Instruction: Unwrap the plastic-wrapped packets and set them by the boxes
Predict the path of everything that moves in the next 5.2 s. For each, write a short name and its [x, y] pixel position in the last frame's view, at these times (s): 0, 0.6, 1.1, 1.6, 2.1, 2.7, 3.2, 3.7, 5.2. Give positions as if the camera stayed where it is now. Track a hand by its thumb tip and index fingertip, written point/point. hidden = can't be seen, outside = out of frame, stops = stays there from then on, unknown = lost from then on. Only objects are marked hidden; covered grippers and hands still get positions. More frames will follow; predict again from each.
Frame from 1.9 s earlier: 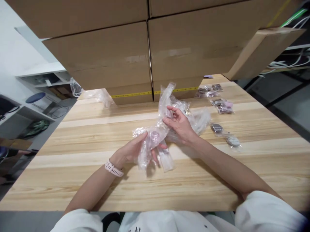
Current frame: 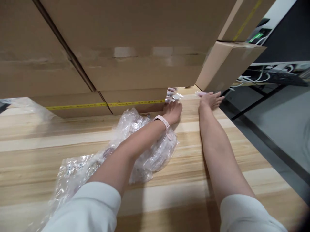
clear wrap for small round packets: [73, 184] [73, 184] [83, 190] [88, 201] [38, 203] [33, 200] outside outside hidden
left hand: [175, 110]/[178, 108] [179, 138]/[184, 133] outside/[55, 217] [63, 190]/[66, 177] outside/[38, 185] [32, 192]/[32, 189] outside outside unknown

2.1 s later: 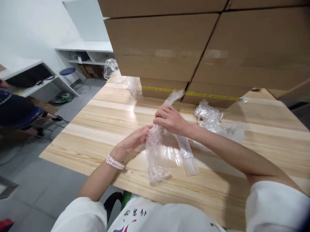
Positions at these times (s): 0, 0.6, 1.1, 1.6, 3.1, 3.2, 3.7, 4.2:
clear wrap for small round packets: [157, 139] [145, 138] [134, 138] [139, 137] hidden [138, 135] stops
small round purple packet: hidden hidden hidden [147, 143] [147, 143] [147, 143] [145, 144] [132, 145]
left hand: [153, 130]/[157, 129] [145, 133]/[143, 132] [136, 120]/[132, 125] [129, 118]/[128, 121] unknown
right hand: [159, 119]/[155, 125] [160, 130]/[159, 132] [142, 140]/[141, 134] [149, 139]/[146, 136] [184, 134]/[180, 138] [174, 130]/[168, 131] [167, 127]/[163, 121] [149, 125]/[150, 119]

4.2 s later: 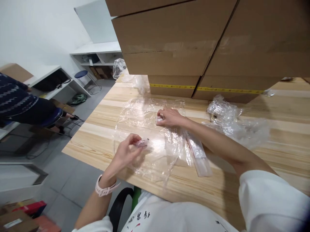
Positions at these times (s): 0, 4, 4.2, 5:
clear wrap for small round packets: [148, 139] [138, 87] stops
creased clear wrap for flat packet: [196, 151] [196, 151] [196, 151] [176, 146]
red and white flat packet: [197, 148] [197, 148] [197, 148] [187, 141]
left hand: [143, 147]/[141, 141] [139, 83]/[138, 78] [152, 109]/[155, 106] [151, 156]/[163, 160]

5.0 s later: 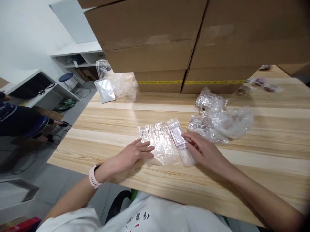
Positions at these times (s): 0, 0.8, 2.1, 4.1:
creased clear wrap for flat packet: [166, 143] [154, 143] [150, 141] [142, 152]
red and white flat packet: [178, 137] [173, 138] [169, 140] [255, 86]
left hand: [144, 156]/[156, 159] [116, 154]/[129, 155] [154, 145]/[161, 139] [131, 156]/[128, 146]
right hand: [189, 142]/[182, 137] [185, 142]/[183, 143] [169, 145]/[163, 136] [204, 125]/[201, 118]

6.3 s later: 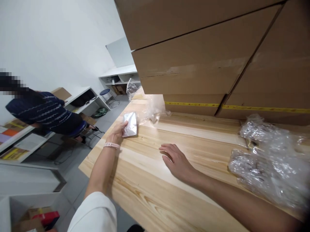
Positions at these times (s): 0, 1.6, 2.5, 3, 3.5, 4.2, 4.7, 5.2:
silver foil pouch with purple packet: hidden [191, 172] [198, 173] [204, 172] [206, 177] [241, 176] outside outside
large clear wrap for foil pouch: hidden [201, 162] [210, 208] [185, 202] [189, 199] [199, 187] [195, 175] [158, 133]
right hand: [163, 155]/[157, 150] [205, 177]/[206, 177] [209, 192]/[202, 172] [186, 198]/[179, 186] [272, 195]/[249, 178] [246, 186]/[234, 164] outside outside

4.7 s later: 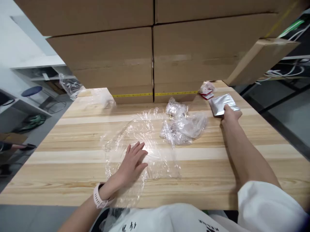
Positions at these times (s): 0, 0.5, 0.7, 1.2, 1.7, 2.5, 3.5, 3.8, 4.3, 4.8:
silver foil pouch with purple packet: [224, 105] [217, 108] stops
large clear wrap for foil pouch: [140, 150] [111, 127] [110, 125] [102, 127] [98, 129] stops
crinkled plastic-wrapped bundle: [175, 133] [175, 133] [175, 133] [165, 142] [156, 142] [146, 146] stops
left hand: [146, 162]/[148, 156] [103, 137]/[111, 131] [102, 126]/[109, 119] [116, 137]/[118, 130] [154, 142]/[152, 134] [142, 136]/[140, 133] [152, 153]/[144, 143] [142, 142]/[139, 145] [148, 153]/[146, 156] [135, 141]/[133, 135]
right hand: [224, 98]/[232, 103] [229, 124]/[230, 116] [185, 145]/[184, 137] [167, 150]/[163, 149] [162, 132]/[159, 133] [158, 148]/[154, 139] [151, 144]/[149, 143] [147, 147]/[141, 138] [156, 141]/[151, 135] [144, 128]/[139, 127]

